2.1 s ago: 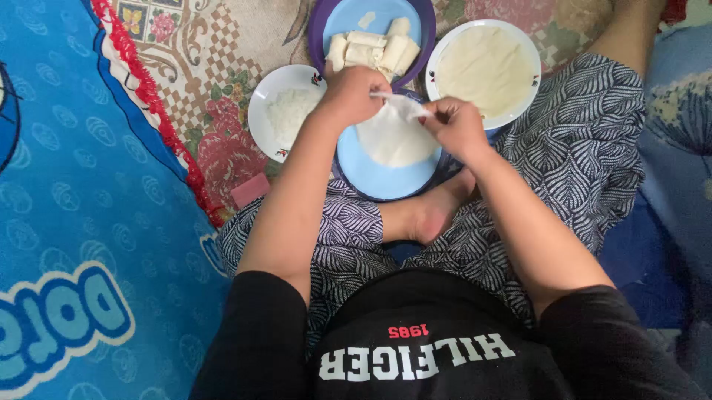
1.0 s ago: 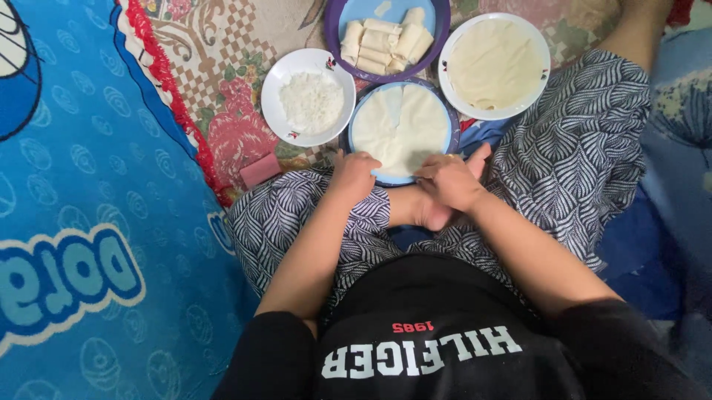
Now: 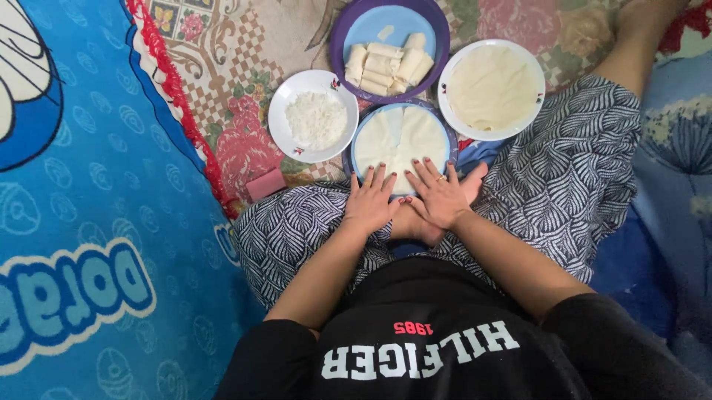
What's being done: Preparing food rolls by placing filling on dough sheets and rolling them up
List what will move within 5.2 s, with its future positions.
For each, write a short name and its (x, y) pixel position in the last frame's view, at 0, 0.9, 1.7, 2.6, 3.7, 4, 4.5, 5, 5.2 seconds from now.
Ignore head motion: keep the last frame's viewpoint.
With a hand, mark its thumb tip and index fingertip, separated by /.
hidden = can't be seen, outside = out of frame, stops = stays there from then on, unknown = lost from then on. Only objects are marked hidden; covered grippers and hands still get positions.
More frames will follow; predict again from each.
left hand: (401, 198)/(394, 175) (401, 197)/(389, 171) (400, 196)/(390, 171) (400, 191)/(390, 170) (336, 143)/(330, 129) (333, 143)/(325, 123) (330, 137)/(330, 128) (319, 127)/(320, 123) (309, 120)/(309, 114)
right hand: (405, 199)/(405, 173) (405, 199)/(409, 168) (410, 187)/(413, 162) (409, 185)/(411, 161) (411, 179)/(413, 155) (412, 175)/(415, 157) stops

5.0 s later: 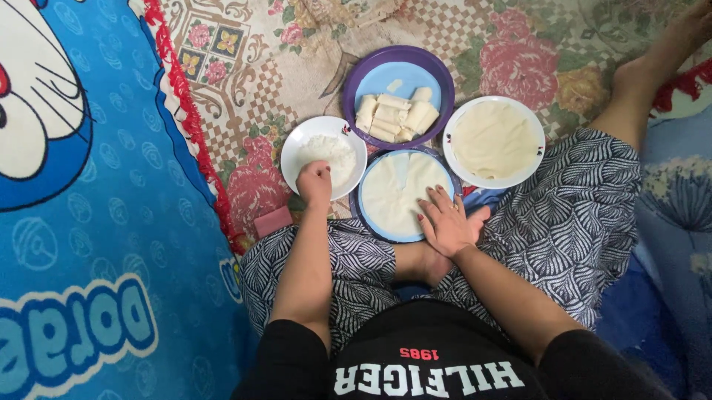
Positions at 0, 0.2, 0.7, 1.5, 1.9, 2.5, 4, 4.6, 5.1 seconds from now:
left hand: (328, 170)/(329, 167) (319, 164)/(319, 159) (361, 181)/(362, 173) (392, 211)/(402, 205) (399, 224)/(401, 216) (399, 228)/(405, 209) (320, 167)/(318, 161) (389, 198)/(393, 194) (396, 214)/(403, 208)
right hand: (418, 217)/(418, 203) (417, 217)/(418, 203) (417, 217)/(417, 203) (416, 222)/(416, 212) (411, 230)/(411, 212) (412, 228)/(409, 214) (412, 224)/(416, 207) (417, 219)/(417, 206) (421, 221)/(417, 210)

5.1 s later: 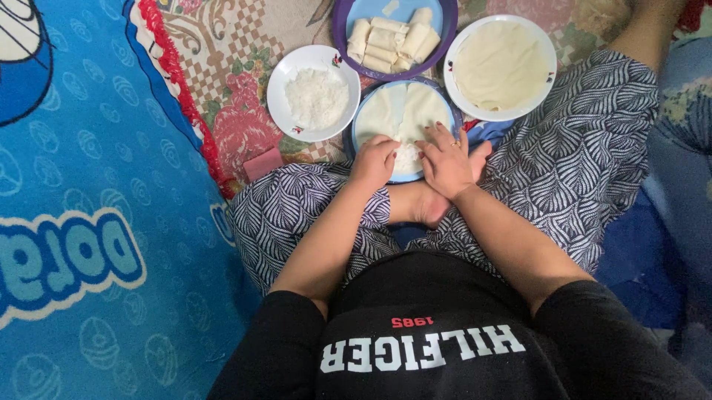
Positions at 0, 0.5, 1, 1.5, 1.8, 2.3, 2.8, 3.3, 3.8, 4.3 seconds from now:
left hand: (394, 151)/(401, 145) (396, 163)/(399, 148) (391, 165)/(393, 135) (398, 163)/(400, 148) (393, 164)/(403, 144) (395, 166)/(397, 143) (398, 158)/(400, 152) (395, 155)/(400, 148) (399, 159)/(401, 153) (394, 153)/(395, 141)
right hand: (420, 156)/(417, 145) (409, 160)/(412, 149) (405, 160)/(411, 142) (409, 163)/(409, 154) (407, 164)/(406, 152) (404, 163)/(405, 151) (405, 159)/(405, 149) (406, 159)/(406, 151) (407, 158)/(410, 151) (412, 153)/(415, 147)

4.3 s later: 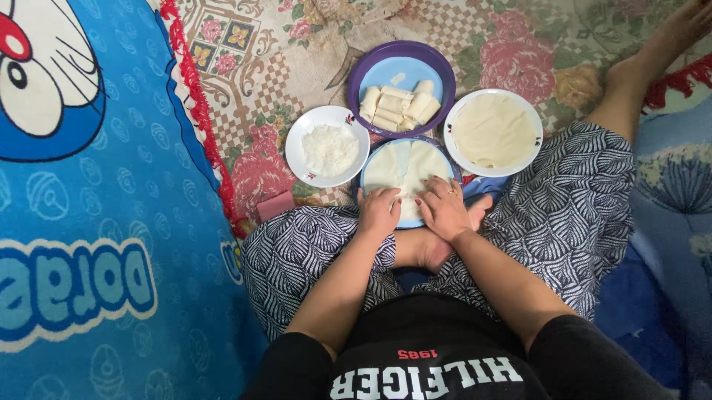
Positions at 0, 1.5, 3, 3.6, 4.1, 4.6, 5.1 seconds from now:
left hand: (399, 201)/(400, 190) (375, 192)/(375, 183) (393, 206)/(392, 198) (390, 202)/(392, 197) (386, 195)/(385, 189) (396, 212)/(393, 194) (390, 204)/(388, 190)
right hand: (415, 201)/(418, 196) (444, 196)/(437, 193) (398, 211)/(397, 192) (406, 210)/(406, 199) (438, 194)/(436, 193) (421, 208)/(424, 207) (408, 212)/(411, 189)

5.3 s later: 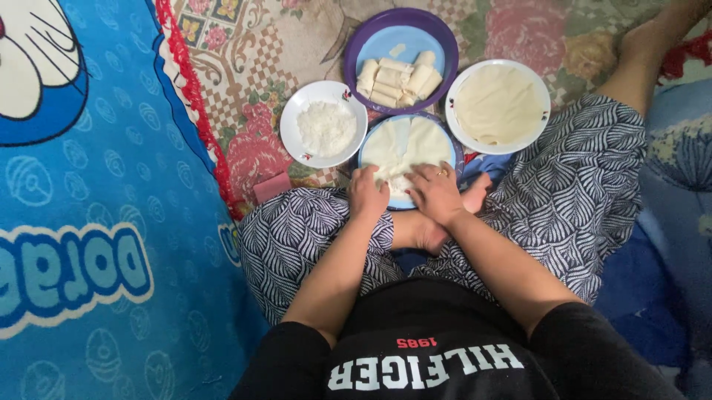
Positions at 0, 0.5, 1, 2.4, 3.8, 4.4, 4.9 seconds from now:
left hand: (383, 182)/(377, 169) (371, 181)/(360, 167) (372, 181)/(364, 176) (375, 174)/(365, 168) (382, 175)/(363, 169) (400, 176)/(402, 169) (404, 181)/(408, 174)
right hand: (407, 191)/(405, 175) (400, 196)/(395, 181) (401, 193)/(397, 177) (408, 189)/(407, 180) (405, 194)/(402, 186) (408, 192)/(409, 186) (444, 171)/(456, 162)

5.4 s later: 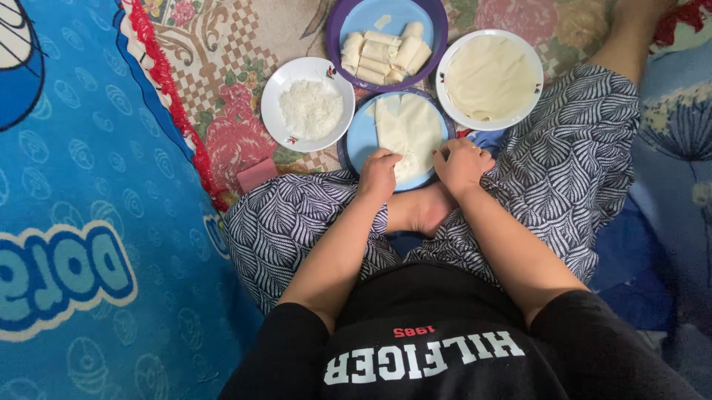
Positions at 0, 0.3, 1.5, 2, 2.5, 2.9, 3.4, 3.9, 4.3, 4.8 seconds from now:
thin round dough sheet: (407, 136) (405, 136) (399, 134) (394, 127) (393, 136) (392, 136) (393, 136) (393, 134) (395, 138) (395, 142)
left hand: (391, 162)/(402, 158) (393, 162)/(401, 156) (399, 162)/(403, 150) (393, 162)/(389, 139) (386, 162)/(395, 160) (380, 166)/(392, 160) (391, 167)/(389, 159) (389, 173)/(391, 170) (390, 172)/(389, 173) (390, 160)/(383, 157)
right hand: (434, 151)/(443, 154) (428, 146)/(436, 147) (419, 146)/(421, 139) (401, 152)/(402, 139) (414, 154)/(400, 145) (419, 168)/(399, 163) (408, 173)/(396, 160) (405, 170)/(395, 162) (405, 166)/(397, 161) (406, 153)/(404, 154)

